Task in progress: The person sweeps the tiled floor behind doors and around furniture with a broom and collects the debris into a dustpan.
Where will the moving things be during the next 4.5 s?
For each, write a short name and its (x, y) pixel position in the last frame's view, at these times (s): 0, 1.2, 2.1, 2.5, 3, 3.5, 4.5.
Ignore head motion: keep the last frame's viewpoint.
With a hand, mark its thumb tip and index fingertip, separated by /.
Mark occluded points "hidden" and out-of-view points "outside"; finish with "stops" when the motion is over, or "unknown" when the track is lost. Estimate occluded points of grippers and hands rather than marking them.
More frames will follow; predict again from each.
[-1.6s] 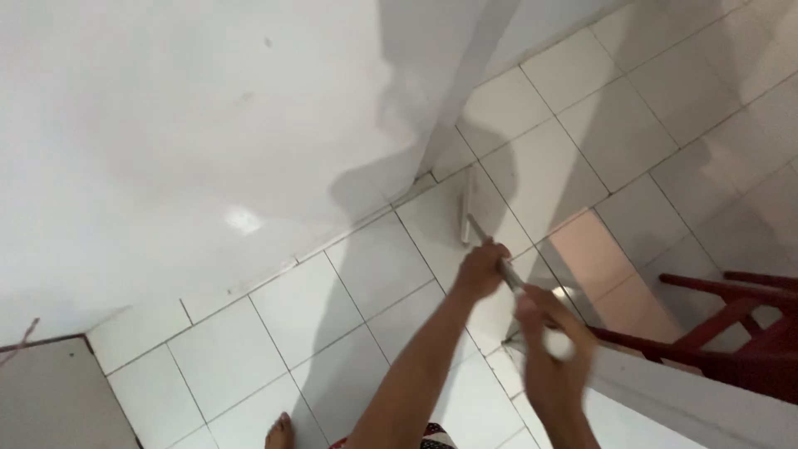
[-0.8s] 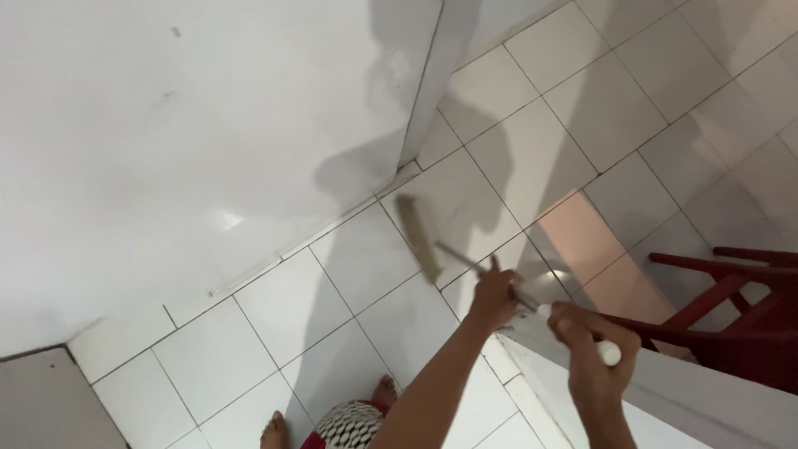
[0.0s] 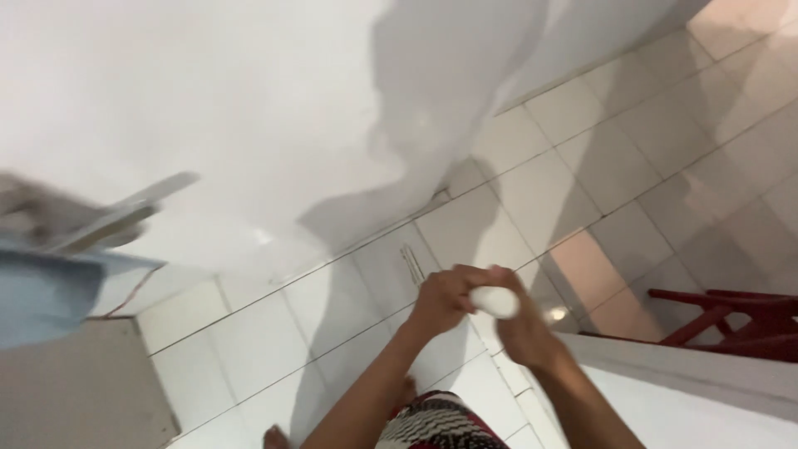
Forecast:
broom with white grip: (459, 289) (220, 397) (175, 388) (223, 350) (236, 320) (338, 272) (477, 159)
white and grey door with metal handle: (274, 125) (334, 74) (315, 79) (347, 90) (427, 159) (568, 138) (712, 73)
left hand: (479, 301)/(487, 286) (151, 135)/(84, 67) (110, 146)/(83, 112) (207, 231)/(197, 158) (235, 288)/(266, 215) (391, 238)/(396, 223) (481, 143)/(513, 132)
right hand: (494, 290)/(469, 289) (246, 418)/(253, 422) (175, 383)/(195, 387) (231, 363)/(230, 356) (221, 314)/(226, 313) (330, 249)/(341, 246) (474, 185)/(467, 192)

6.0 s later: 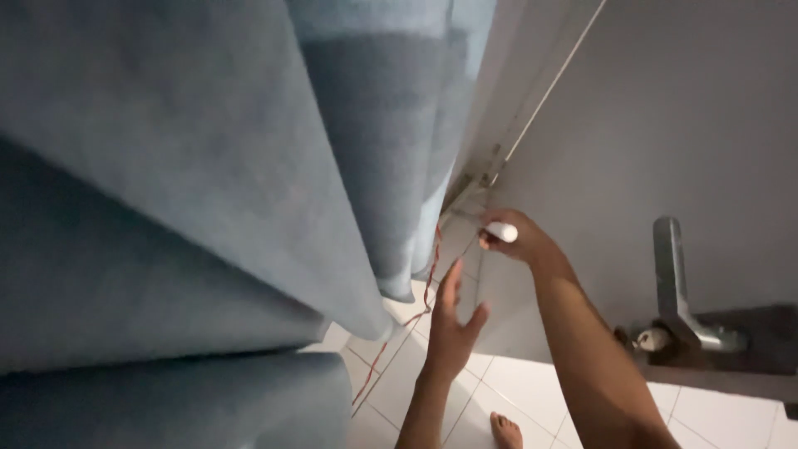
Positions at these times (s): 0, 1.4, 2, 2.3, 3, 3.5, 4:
broom with white grip: (480, 232) (606, 151) (728, 106) (669, 106) (669, 83) (634, 135) (641, 113)
blue curtain: (212, 206) (399, 36) (483, 13) (459, 28) (422, 43) (403, 49) (362, 88)
left hand: (484, 307)/(460, 265) (594, 109)/(596, 102) (653, 113)/(665, 66) (659, 97)/(651, 43) (618, 107)/(616, 53) (604, 106)/(602, 50) (564, 143)/(564, 89)
right hand: (485, 222)/(480, 221) (628, 127)/(627, 132) (761, 85)/(754, 93) (706, 89)/(700, 95) (704, 50)/(701, 58) (661, 94)/(665, 103) (652, 84)/(652, 88)

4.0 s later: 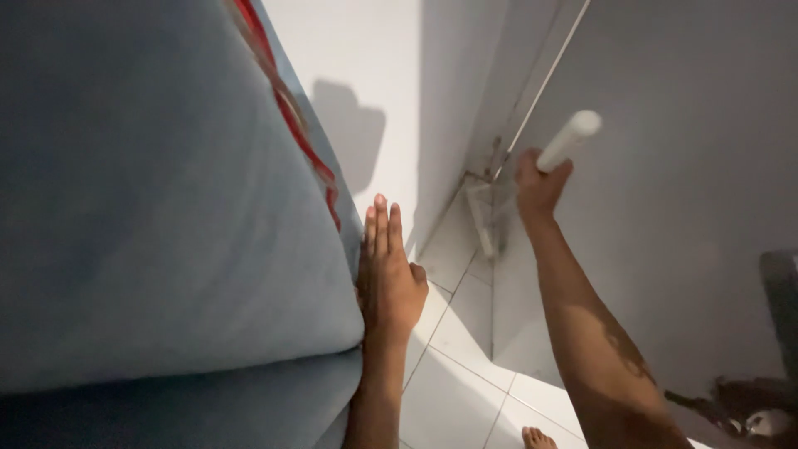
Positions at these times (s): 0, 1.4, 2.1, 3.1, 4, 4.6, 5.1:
broom with white grip: (521, 187) outside outside outside outside outside outside
white and grey door with metal handle: (673, 212) (673, 212) (673, 212) (673, 212) outside outside outside
blue curtain: (175, 218) outside stops
left hand: (405, 267)/(391, 207) outside outside outside outside outside outside
right hand: (527, 154)/(528, 159) outside outside outside outside outside outside

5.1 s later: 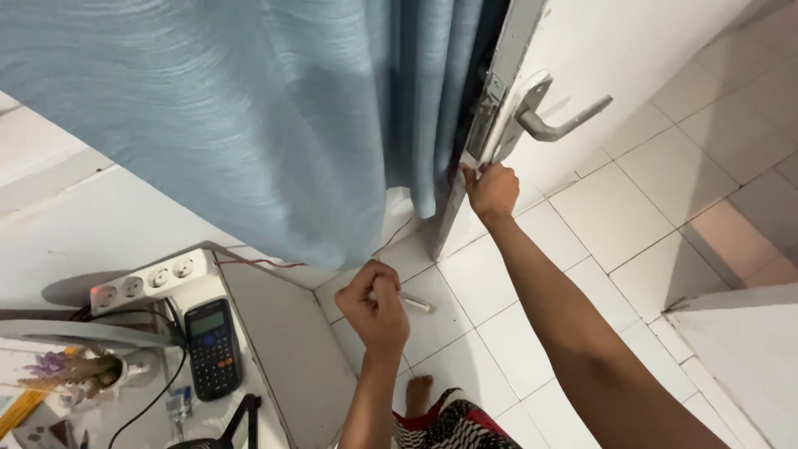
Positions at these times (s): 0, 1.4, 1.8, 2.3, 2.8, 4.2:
broom with white grip: (389, 297) (462, 314) (496, 339) (533, 320) (638, 306) (544, 339)
white and grey door with metal handle: (567, 81) (566, 130) (582, 134) (587, 121) (598, 115) (607, 119)
left hand: (381, 279)/(398, 288) (555, 299)/(558, 300) (538, 138)/(564, 95) (516, 94)/(522, 67) (498, 91)/(509, 49) (538, 90)/(542, 45)
right hand: (462, 168)/(481, 175) (526, 293)/(528, 292) (520, 355)/(513, 348) (563, 332)/(554, 336) (686, 329)/(662, 322) (577, 347)/(567, 353)

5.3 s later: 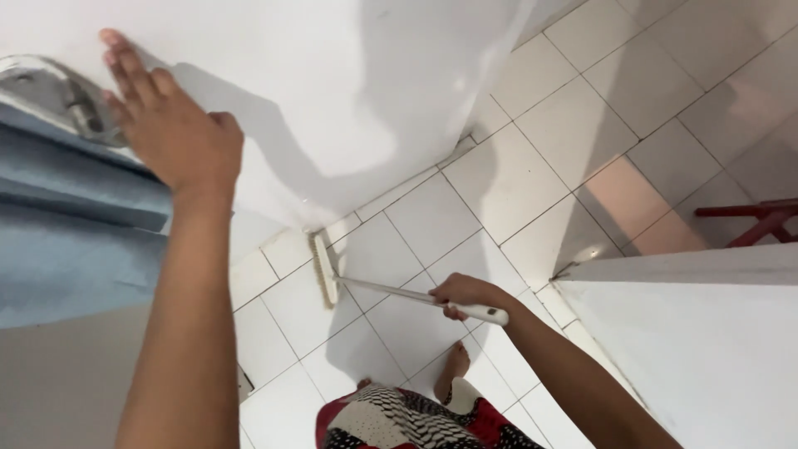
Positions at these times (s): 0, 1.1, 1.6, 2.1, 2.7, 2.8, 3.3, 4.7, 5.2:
broom with white grip: (411, 294) (496, 279) (555, 261) (569, 302) (578, 300) (575, 289) (549, 372) (594, 211) (569, 183)
white and grey door with metal handle: (299, 100) (311, 79) (313, 79) (316, 85) (394, 12) stops
left hand: (200, 120)/(162, 88) (186, 96)/(115, 42) (197, 84)/(147, 83) (271, 92)/(208, 33) (386, 103)/(325, 48) (412, 134)/(365, 83) (461, 217)/(460, 213) (533, 224)/(537, 212) (514, 218)/(506, 210)
right hand: (440, 295)/(433, 299) (532, 291)/(524, 292) (581, 277)/(575, 272) (608, 332)/(594, 316) (596, 339)/(587, 332) (591, 336)/(587, 330) (549, 397)/(547, 411) (608, 232)/(602, 233) (590, 191)/(593, 208)

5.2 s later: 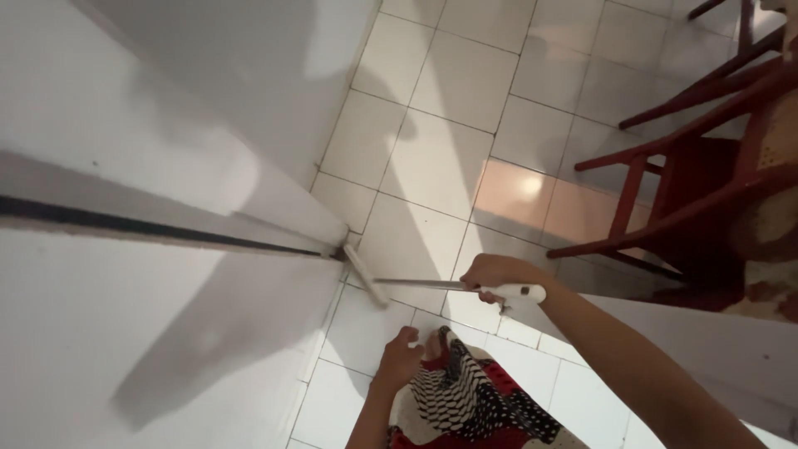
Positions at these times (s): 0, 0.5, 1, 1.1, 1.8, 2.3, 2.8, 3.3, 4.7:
broom with white grip: (446, 286) (461, 230) (439, 75) (446, 51) outside outside outside outside outside
left hand: (424, 345)/(415, 332) (453, 257)/(444, 230) (458, 101)/(457, 96) (470, 74)/(467, 72) outside outside outside outside outside
right hand: (468, 285)/(482, 294) (476, 231)/(483, 245) outside outside outside outside outside outside outside

